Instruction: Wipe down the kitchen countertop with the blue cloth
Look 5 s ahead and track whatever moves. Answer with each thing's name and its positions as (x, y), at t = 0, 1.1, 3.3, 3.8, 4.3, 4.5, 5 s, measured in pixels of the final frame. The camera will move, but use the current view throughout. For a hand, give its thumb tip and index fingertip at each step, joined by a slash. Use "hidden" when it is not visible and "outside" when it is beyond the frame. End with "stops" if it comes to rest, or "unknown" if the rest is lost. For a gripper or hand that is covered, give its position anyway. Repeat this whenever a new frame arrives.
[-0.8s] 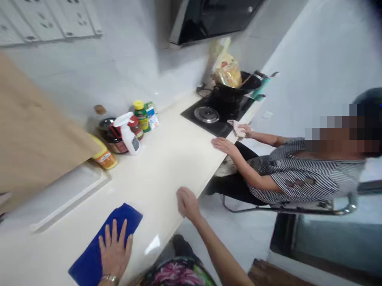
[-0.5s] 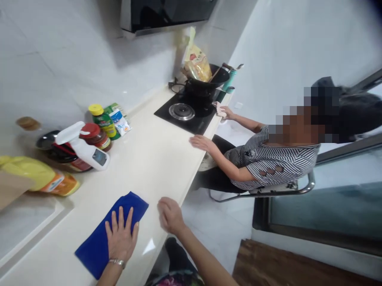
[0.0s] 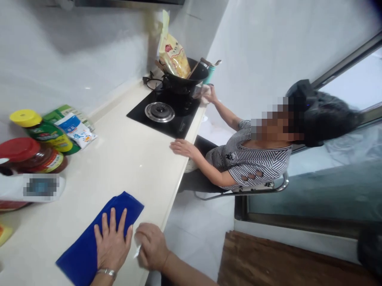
blue cloth: (100, 238) (111, 221) outside outside (111, 247) (109, 255) (116, 266)
left hand: (128, 226)/(125, 209) (136, 213)/(133, 197) outside/(118, 276) outside/(121, 264) (112, 272)/(115, 248) outside outside
right hand: (141, 253)/(134, 235) (142, 253)/(136, 234) outside outside (121, 251)/(118, 232) (103, 256)/(111, 228) (113, 269)/(114, 240)

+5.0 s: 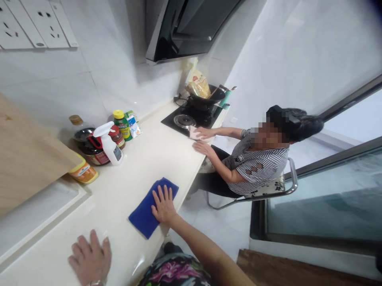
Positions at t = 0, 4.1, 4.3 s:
blue cloth: (153, 207) (171, 203) (172, 191)
right hand: (151, 209)/(153, 192) (166, 190)/(172, 178) (167, 181)/(173, 171)

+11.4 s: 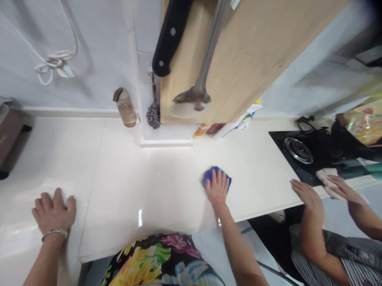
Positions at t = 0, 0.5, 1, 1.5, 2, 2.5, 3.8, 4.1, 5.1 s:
blue cloth: (216, 180) (200, 155) (162, 179) (206, 190) (146, 168) (124, 142) (212, 202) (238, 202) (131, 227)
right hand: (208, 181)/(213, 172) (192, 153)/(200, 146) (152, 188)/(154, 172) (202, 197)/(199, 183) (141, 176)/(140, 162) (117, 148)/(117, 138) (207, 206)/(209, 193) (230, 204)/(236, 192) (122, 249)/(117, 226)

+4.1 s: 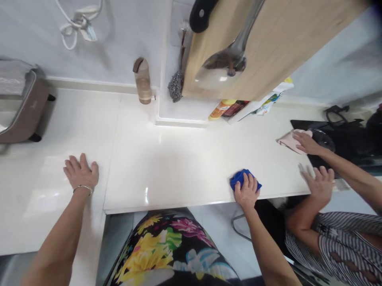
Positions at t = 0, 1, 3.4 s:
blue cloth: (245, 183) (145, 192) (107, 109)
left hand: (93, 163)/(81, 156) (94, 165)/(82, 157) (118, 109)/(118, 102)
right hand: (237, 184)/(244, 174) (138, 208)/(133, 190) unknown

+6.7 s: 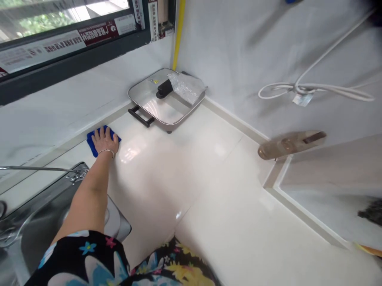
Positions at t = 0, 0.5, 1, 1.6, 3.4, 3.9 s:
blue cloth: (103, 140) (103, 159) (133, 193) (185, 214) (257, 240) (256, 240)
left hand: (116, 135)/(108, 128) (117, 152)/(108, 145) (147, 197)/(148, 181) (196, 233)/(206, 217) (265, 264)/(277, 253) (264, 263)/(279, 255)

